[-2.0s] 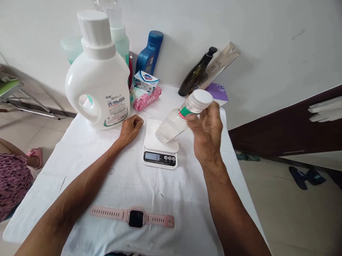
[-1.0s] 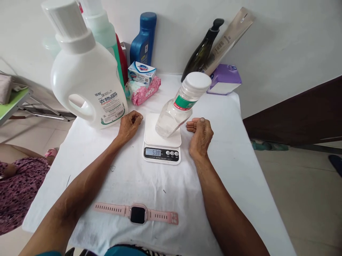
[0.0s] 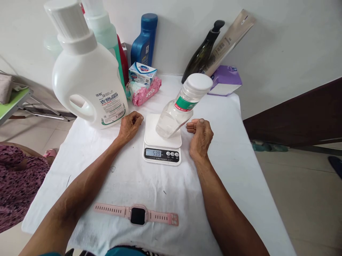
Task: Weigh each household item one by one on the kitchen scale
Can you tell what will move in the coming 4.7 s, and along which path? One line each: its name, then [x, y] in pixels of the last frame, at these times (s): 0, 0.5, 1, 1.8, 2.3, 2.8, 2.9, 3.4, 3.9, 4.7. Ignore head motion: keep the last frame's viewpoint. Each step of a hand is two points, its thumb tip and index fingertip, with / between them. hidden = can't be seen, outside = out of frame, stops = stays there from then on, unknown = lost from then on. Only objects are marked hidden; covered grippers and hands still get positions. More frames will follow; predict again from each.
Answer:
clear bottle with white cap: [179, 111] [179, 111] [176, 114] [207, 69] [206, 72] [208, 70] stops
white and blue soap box: [143, 73] [143, 73] [143, 73] [143, 73] [143, 73] [143, 73] [143, 73] [141, 73] [165, 102] [165, 132]
right hand: [204, 118]/[192, 123] [208, 121]/[196, 114] [163, 124]/[181, 108] [193, 78]/[212, 69] [189, 88]/[191, 92] unknown

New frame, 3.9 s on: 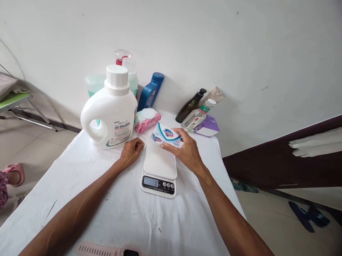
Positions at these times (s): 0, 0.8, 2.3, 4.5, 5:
white and blue soap box: [167, 136] [163, 162] [163, 162] hidden [215, 120]
right hand: [160, 144]/[169, 131] [184, 160]/[179, 150] [192, 154]/[181, 155] unknown

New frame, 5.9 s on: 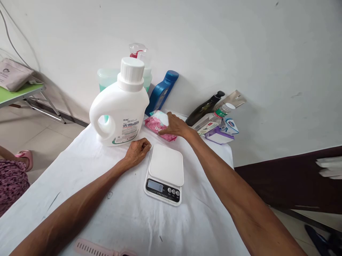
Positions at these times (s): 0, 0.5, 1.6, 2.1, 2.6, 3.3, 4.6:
pink wet wipes pack: [160, 125] [166, 124] [171, 160] [174, 161] [174, 161] [174, 161] [184, 158]
right hand: [158, 133]/[165, 118] [164, 126]/[169, 120] [169, 169]/[177, 151] [217, 159]/[196, 160] unknown

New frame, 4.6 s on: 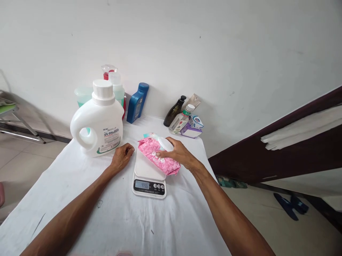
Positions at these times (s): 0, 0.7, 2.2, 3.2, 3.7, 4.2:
pink wet wipes pack: [159, 154] [157, 126] [150, 121] stops
blue motor oil bottle: [137, 103] [137, 103] hidden [145, 110] [166, 126] [162, 143]
right hand: [157, 153]/[161, 146] [155, 129]/[167, 121] unknown

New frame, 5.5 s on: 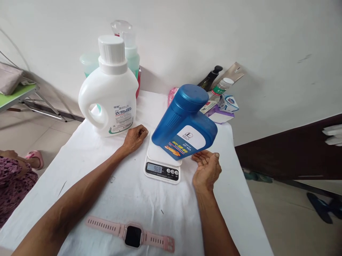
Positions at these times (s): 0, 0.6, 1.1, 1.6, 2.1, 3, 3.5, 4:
blue motor oil bottle: [183, 128] [183, 128] [183, 128] [183, 128] [183, 128] [188, 126] [227, 117] hidden
right hand: [219, 152]/[201, 151] [212, 150]/[197, 152] [211, 150]/[196, 153] [210, 150]/[196, 153] [211, 150]/[196, 152] [198, 128]/[203, 123] [232, 114]/[239, 116] unknown

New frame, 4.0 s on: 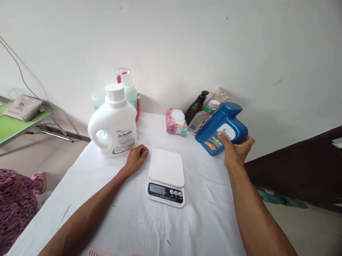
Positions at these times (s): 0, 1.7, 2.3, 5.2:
large white detergent jug: [113, 124] [123, 121] [198, 133] [202, 147]
left hand: [147, 151]/[146, 155] [106, 122]/[90, 138] [186, 133]/[153, 143] [134, 148]/[129, 134]

